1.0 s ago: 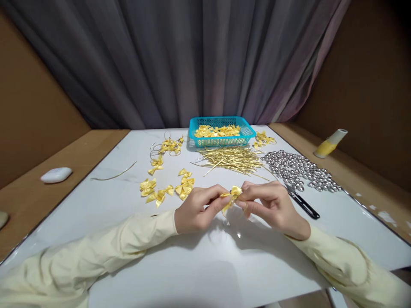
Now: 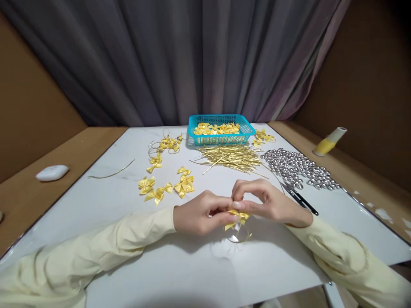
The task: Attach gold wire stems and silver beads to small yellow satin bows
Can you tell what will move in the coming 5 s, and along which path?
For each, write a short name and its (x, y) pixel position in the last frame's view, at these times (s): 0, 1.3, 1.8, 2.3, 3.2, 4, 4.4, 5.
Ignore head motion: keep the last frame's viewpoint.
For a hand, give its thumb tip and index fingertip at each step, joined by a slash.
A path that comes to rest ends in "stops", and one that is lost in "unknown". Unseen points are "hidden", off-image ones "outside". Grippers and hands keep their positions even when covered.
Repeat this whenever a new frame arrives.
yellow satin bow with gold loop: (237, 218) (238, 228) (235, 213) (225, 194) (229, 190) (229, 187) (223, 176) (221, 175)
left hand: (236, 219)/(234, 227) (235, 228)/(229, 234) (235, 215)/(227, 221) (225, 195)/(222, 204) (230, 190)/(228, 198) (229, 188)/(228, 195) (224, 177)/(223, 185) (224, 179)/(225, 180)
right hand: (235, 207)/(238, 213) (237, 214)/(239, 222) (235, 201)/(236, 209) (238, 199)/(233, 201) (236, 197)/(235, 205) (237, 196)/(239, 204) (236, 201)/(239, 209) (231, 208)/(236, 218)

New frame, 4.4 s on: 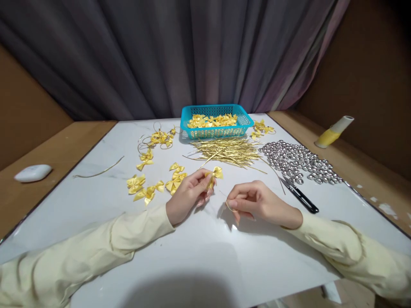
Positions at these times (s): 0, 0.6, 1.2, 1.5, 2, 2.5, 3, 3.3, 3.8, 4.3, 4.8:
yellow satin bow with gold loop: (215, 175) (213, 174) (214, 177) (218, 187) (220, 191) (221, 191) (222, 190) (222, 190) (220, 189) (225, 192) (225, 192)
thin sewing needle with thread: (227, 204) (223, 207) (228, 195) (230, 194) (229, 195) (230, 195) (229, 196) (229, 195) (227, 195) hidden hidden
left hand: (215, 177)/(214, 185) (215, 178)/(217, 179) (216, 188)/(210, 189) (217, 186)/(215, 195) (217, 188)/(218, 201) (220, 190)/(219, 198) (220, 189)/(220, 200) (219, 191)/(219, 199) (219, 195)/(212, 201) (222, 191)/(220, 202) (223, 192)/(223, 204)
right hand: (228, 204)/(231, 212) (223, 210)/(228, 220) (235, 200)/(232, 207) (238, 196)/(233, 197) (247, 202)/(234, 205) (246, 201)/(235, 208) (243, 200)/(234, 209) (241, 200)/(233, 208) (237, 199)/(231, 206) (240, 198)/(233, 206) (242, 199)/(236, 209)

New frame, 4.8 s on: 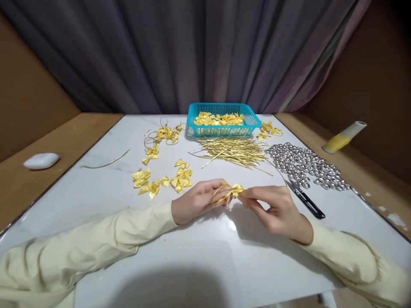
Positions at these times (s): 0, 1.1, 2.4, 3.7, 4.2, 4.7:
yellow satin bow with gold loop: (232, 191) (231, 196) (231, 208) (232, 196) (232, 191) (229, 182)
left hand: (231, 191)/(230, 202) (228, 194)/(227, 205) (232, 206)/(225, 218) (227, 196)/(230, 205) (227, 191)/(228, 201) (226, 182)/(225, 194)
right hand: (250, 198)/(243, 209) (256, 191)/(246, 191) (255, 215)/(244, 216) (238, 202)/(235, 210) (240, 198)/(239, 206) (243, 196)/(232, 191)

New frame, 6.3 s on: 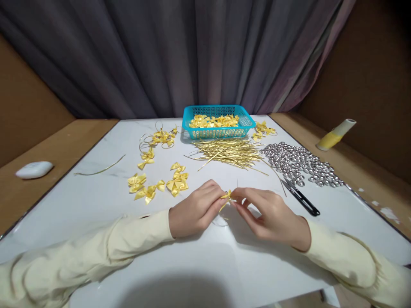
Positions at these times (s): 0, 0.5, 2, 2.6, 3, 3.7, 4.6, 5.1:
yellow satin bow with gold loop: (227, 198) (229, 196) (211, 170) (220, 175) (222, 180) stops
thin sewing needle with thread: (237, 185) (232, 185) (237, 200) (232, 193) (234, 178) hidden (234, 190) (233, 188)
left hand: (225, 202)/(225, 211) (227, 202)/(227, 210) (211, 166)/(218, 177) (216, 174)/(221, 184) (219, 179)/(221, 189) (222, 181)/(220, 198) (222, 184)/(222, 194) (221, 181)/(221, 194)
right hand: (239, 207)/(232, 203) (246, 204)/(234, 207) (236, 216)/(232, 224) (236, 194)/(233, 200) (245, 186)/(242, 182) (237, 189)/(237, 183) (235, 193)/(235, 204) (236, 190)/(238, 205)

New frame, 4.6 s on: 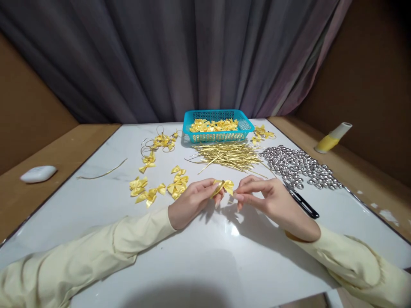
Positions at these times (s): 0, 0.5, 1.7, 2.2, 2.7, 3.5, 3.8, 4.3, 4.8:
yellow satin bow with gold loop: (223, 187) (223, 185) (224, 185) (225, 190) (225, 190) (226, 193) (226, 193) (226, 195) (227, 197)
left hand: (222, 187)/(222, 197) (221, 184)/(221, 196) (222, 184)/(224, 198) (223, 185)/(222, 202) (224, 186)/(222, 201) (224, 189)/(224, 203) (224, 189)/(224, 204) (225, 192)/(225, 204) (226, 192)/(223, 207)
right hand: (235, 196)/(235, 207) (236, 193)/(238, 207) (238, 195)/(243, 212) (239, 198)/(241, 209) (239, 199)/(243, 213) (239, 199)/(243, 213) (240, 200)/(242, 212) (239, 200)/(240, 211) (241, 201)/(239, 210)

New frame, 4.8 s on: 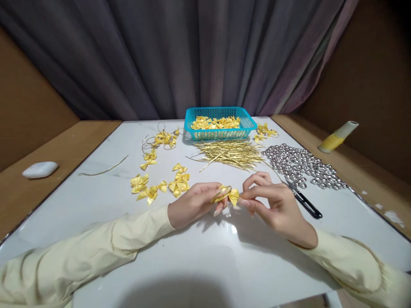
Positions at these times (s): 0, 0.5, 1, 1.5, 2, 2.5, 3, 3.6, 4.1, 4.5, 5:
left hand: (228, 190)/(225, 206) (226, 190)/(222, 207) (230, 194)/(226, 206) (229, 196)/(226, 207) (230, 198)/(235, 206) (229, 194)/(232, 205) (228, 194)/(234, 204) (226, 191)/(224, 207) stops
right hand: (243, 200)/(241, 209) (243, 200)/(244, 211) (246, 202)/(241, 211) (247, 203)/(242, 214) (245, 204)/(243, 214) (245, 205)/(245, 217) (243, 205)/(242, 216) (238, 201)/(240, 213) stops

